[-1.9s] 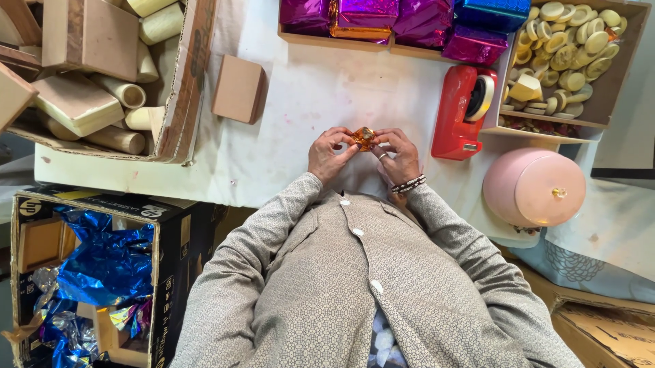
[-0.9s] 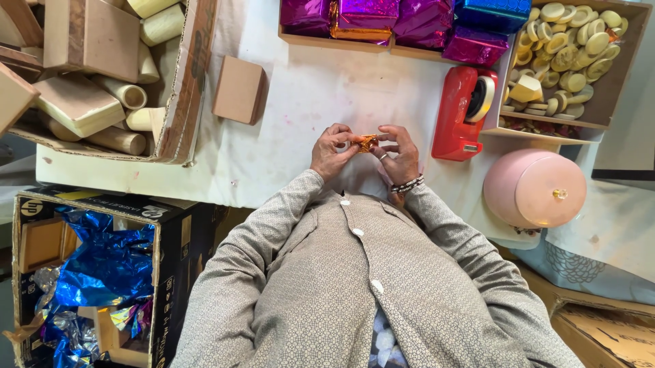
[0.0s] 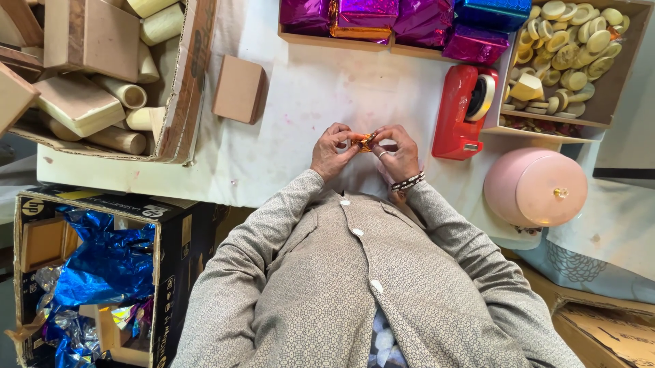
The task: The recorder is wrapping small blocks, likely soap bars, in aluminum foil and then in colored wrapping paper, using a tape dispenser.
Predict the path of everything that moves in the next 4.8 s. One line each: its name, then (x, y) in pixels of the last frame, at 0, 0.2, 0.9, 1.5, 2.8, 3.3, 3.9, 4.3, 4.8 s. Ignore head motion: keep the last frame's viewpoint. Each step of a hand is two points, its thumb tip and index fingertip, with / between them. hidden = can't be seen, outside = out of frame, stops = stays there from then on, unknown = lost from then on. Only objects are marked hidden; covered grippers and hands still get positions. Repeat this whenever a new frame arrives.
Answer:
right hand: (373, 146)/(376, 138) (373, 146)/(373, 133) (372, 152)/(374, 143) (383, 149)/(371, 145) (482, 137)/(486, 133) (468, 135)/(471, 137) (473, 143)/(473, 140) (468, 153)/(477, 152) (469, 151)/(479, 155)

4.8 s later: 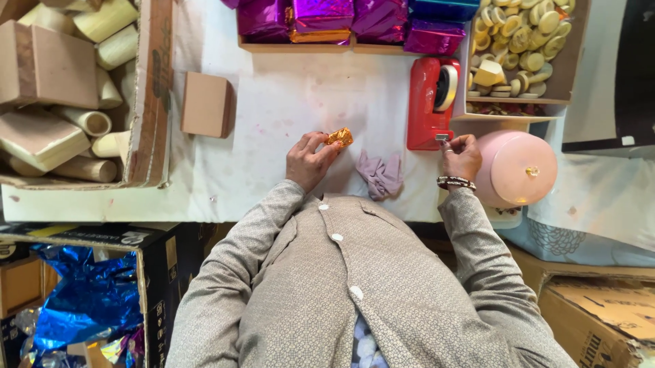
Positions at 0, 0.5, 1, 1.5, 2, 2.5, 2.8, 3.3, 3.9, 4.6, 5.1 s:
orange foil-wrapped block: (340, 138) (338, 139) (336, 141) (336, 141) (338, 141) (336, 139) (335, 136) (328, 129) (300, 124) stops
lilac cloth: (380, 174) (380, 174) (380, 174) (380, 174) (380, 174) (380, 174) (366, 169) (370, 170) (369, 168) stops
left hand: (335, 150)/(335, 146) (337, 152)/(337, 146) (336, 154)/(334, 150) (337, 156)/(336, 152) (336, 155)/(335, 151) (335, 151)/(332, 147) (332, 149)/(329, 145) (318, 136)/(316, 125) (289, 137)/(272, 121) (288, 140)/(286, 107) (285, 143)/(283, 112)
right hand: (443, 141)/(453, 143) (392, 147)/(400, 146) (343, 143)/(353, 143) (346, 148)/(356, 143) (345, 150)/(358, 150) (356, 151)/(366, 151) (366, 166)/(378, 164) (366, 166)/(377, 164) stops

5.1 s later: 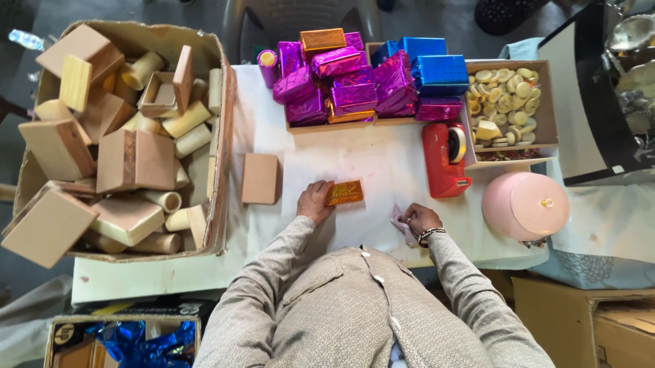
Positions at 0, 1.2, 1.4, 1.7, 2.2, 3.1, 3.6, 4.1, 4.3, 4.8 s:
orange foil-wrapped block: (344, 192) (352, 202) (355, 205) (361, 204) (398, 126) (390, 53) (392, 45) stops
tan rectangular wooden box: (261, 179) (261, 179) (261, 179) (261, 179) (261, 179) (261, 179) (261, 179) (261, 179) (261, 179) (274, 172)
lilac cloth: (403, 224) (407, 220) (412, 219) (421, 218) (421, 218) (421, 218) (421, 218) (408, 221) stops
left hand: (333, 207)/(330, 182) (342, 219)/(341, 193) (342, 221)/(344, 193) (349, 219)/(352, 192) (333, 189)/(319, 166) (328, 191)/(323, 172) (328, 189)/(322, 172) (326, 187)/(320, 168) (325, 190)/(323, 170) (295, 190)/(261, 164)
right hand: (403, 219)/(408, 217) (403, 218)/(412, 217) (387, 209)/(397, 197) (374, 224)/(376, 191) (413, 146)/(415, 115) (402, 59)/(399, 41) (405, 87)/(408, 75) (407, 238)/(409, 214) (408, 235)/(413, 215) (413, 234)/(422, 209)

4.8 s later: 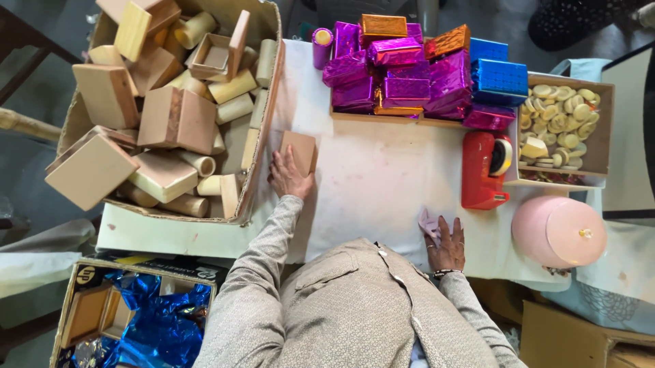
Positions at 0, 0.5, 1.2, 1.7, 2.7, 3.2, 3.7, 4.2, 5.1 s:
tan rectangular wooden box: (299, 153) (301, 157) (301, 158) (314, 146) (391, 198) (377, 194) (388, 202) (380, 203) (363, 169)
lilac cloth: (429, 226) (425, 224) (423, 222) (423, 220) (371, 179) (372, 183) (420, 180) (409, 171) (387, 191)
left hand: (315, 175)/(287, 143) (316, 179)/(295, 146) (315, 177)/(293, 147) (298, 152)/(307, 138) (366, 182)/(388, 197) (355, 182)/(374, 192) (364, 186)/(385, 194) (378, 187)/(373, 164) (354, 156)/(342, 141)
right hand: (426, 240)/(440, 217) (417, 238)/(427, 214) (408, 238)/(413, 220) (407, 238)/(413, 219) (371, 190)/(367, 177) (372, 202)/(371, 192) (434, 169)/(417, 170) (417, 172)/(412, 160) (393, 183)/(385, 168)

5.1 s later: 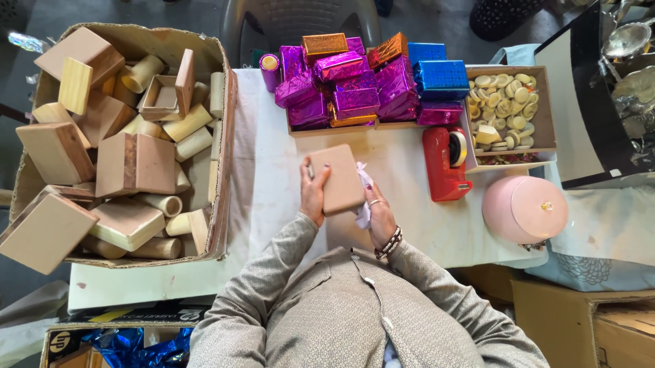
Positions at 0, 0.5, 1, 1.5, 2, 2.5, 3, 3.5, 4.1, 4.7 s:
tan rectangular wooden box: (337, 179) (366, 196) (359, 184) (345, 177) (372, 191) (373, 199) (368, 198) (374, 208) (359, 182) (353, 177)
lilac cloth: (363, 196) (387, 161) (388, 175) (371, 189) (394, 164) (339, 190) (389, 163) (401, 166) (394, 175) (378, 181)
left hand: (326, 168)/(313, 155) (357, 200)/(342, 169) (336, 178)/(331, 180) (346, 181)/(323, 162) (339, 188)/(344, 167) (351, 200)/(354, 187) (349, 192)/(349, 181) (359, 206)/(368, 198) (345, 181)/(351, 178) (346, 185)/(342, 177)
right hand: (369, 187)/(358, 173) (398, 161)/(384, 159) (397, 170)/(387, 160) (369, 191)/(367, 178) (399, 176)/(387, 164) (345, 205)/(340, 186) (404, 174)/(392, 166) (414, 170)/(409, 153) (400, 189)/(400, 171) (379, 181)/(379, 166)

